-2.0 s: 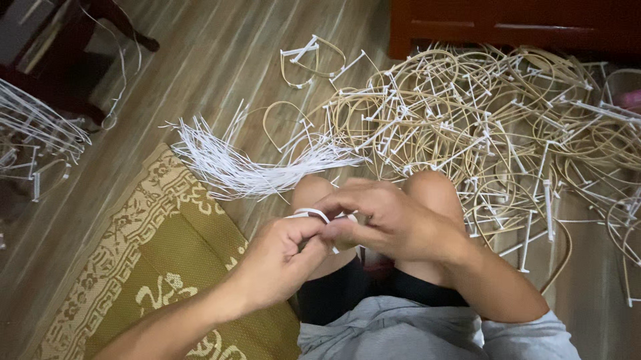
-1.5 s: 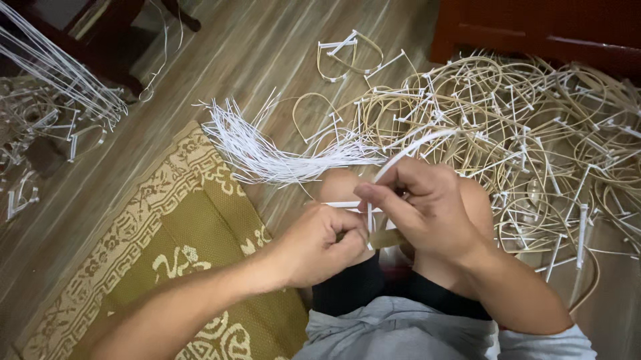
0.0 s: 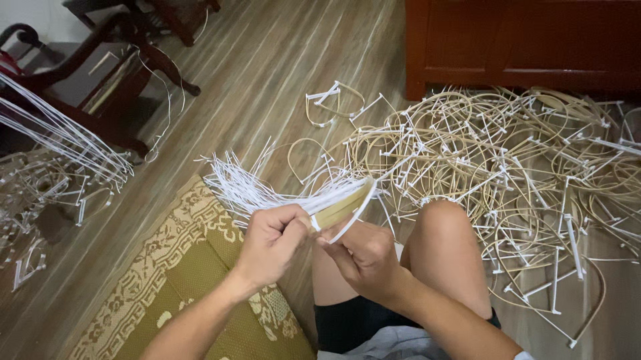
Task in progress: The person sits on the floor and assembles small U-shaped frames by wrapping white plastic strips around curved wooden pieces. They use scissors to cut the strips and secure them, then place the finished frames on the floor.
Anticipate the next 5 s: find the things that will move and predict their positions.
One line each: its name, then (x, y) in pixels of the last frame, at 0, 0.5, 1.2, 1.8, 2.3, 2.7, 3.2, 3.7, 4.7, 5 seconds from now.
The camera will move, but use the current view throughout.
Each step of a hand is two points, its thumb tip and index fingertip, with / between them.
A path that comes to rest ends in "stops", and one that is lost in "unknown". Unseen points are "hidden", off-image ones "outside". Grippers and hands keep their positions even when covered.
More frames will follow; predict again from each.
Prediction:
U-shaped wooden frame bundle with white crossbars: (340, 207) (323, 170) (347, 170) (412, 211) (388, 179) (356, 164) (332, 140) (370, 157) (399, 188) (428, 218)
long white plastic strip: (348, 226) (337, 218) (350, 218) (368, 204) (346, 180) (357, 202) (381, 199) (389, 195) (382, 222) (365, 206)
left hand: (305, 220)/(306, 239) (294, 179)/(302, 187) (326, 204)/(332, 210) (363, 222)/(368, 238) (358, 203)/(365, 207) (380, 230)/(378, 225) (366, 206)/(356, 204) (347, 178)/(342, 191) (374, 223)/(369, 224) (381, 232)/(387, 241)
right hand: (323, 240)/(325, 238) (354, 222)/(352, 223) (377, 237)/(376, 215) (361, 186)/(364, 191) (357, 190)/(353, 175) (373, 218)/(368, 200) (381, 224)/(378, 219) (402, 208)/(391, 210) (395, 230)/(390, 235) (359, 193)/(361, 188)

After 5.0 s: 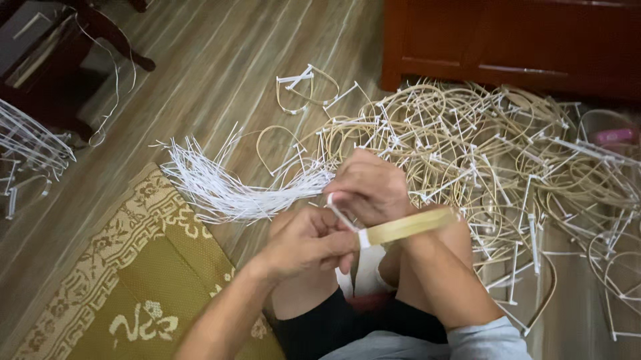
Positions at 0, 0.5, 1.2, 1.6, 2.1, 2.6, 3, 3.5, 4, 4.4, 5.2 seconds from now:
U-shaped wooden frame bundle with white crossbars: (406, 227) (334, 167) (314, 136) (372, 185) (257, 133) (390, 194) (411, 229) (392, 204) (352, 170) (335, 147) (371, 196)
long white plastic strip: (340, 213) (378, 244) (391, 210) (391, 202) (400, 213) (366, 230) (355, 219) (346, 206) (365, 199) (364, 199) (460, 266)
left hand: (357, 241)/(362, 250) (355, 233)/(359, 224) (356, 222)/(346, 222) (345, 217)/(345, 228) (242, 141)/(252, 157) (366, 223)/(363, 233) (366, 250)/(368, 262) (352, 228)/(361, 238) (350, 210)/(362, 209) (298, 165)/(300, 180) (328, 217)/(324, 225)
right hand: (334, 199)/(337, 193) (381, 247)/(385, 207) (387, 242)/(380, 239) (378, 222)/(371, 223) (464, 225)/(475, 234) (375, 244)/(370, 247) (345, 199)/(342, 199) (363, 227)/(354, 210) (366, 235)/(371, 223) (374, 209)/(363, 211) (345, 242)/(342, 246)

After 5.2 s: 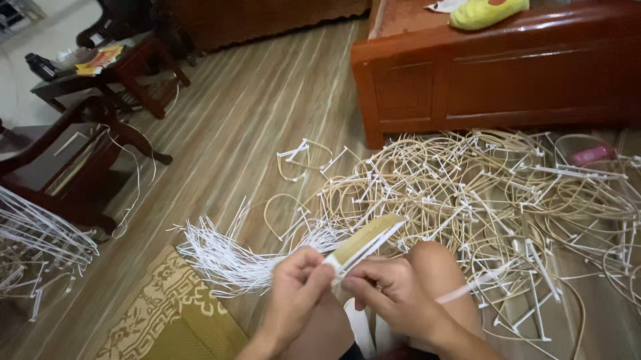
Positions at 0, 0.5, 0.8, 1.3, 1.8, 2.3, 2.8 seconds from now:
U-shaped wooden frame bundle with white crossbars: (365, 240) (343, 265) (341, 262) (378, 297) (330, 229) (291, 223) (312, 241)
long white plastic strip: (456, 293) (452, 320) (455, 321) (324, 287) (288, 246) (293, 264) (292, 235)
left hand: (330, 266)/(328, 273) (304, 288)/(305, 303) (306, 279)/(307, 298) (331, 324)/(327, 333) (294, 266)/(310, 263) (313, 277)/(320, 282) (273, 269)/(280, 276)
right hand: (348, 286)/(346, 291) (321, 291)/(318, 298) (324, 286)/(321, 290) (313, 262)/(313, 261) (305, 259)/(301, 247) (306, 275)/(305, 261) (322, 285)/(325, 288)

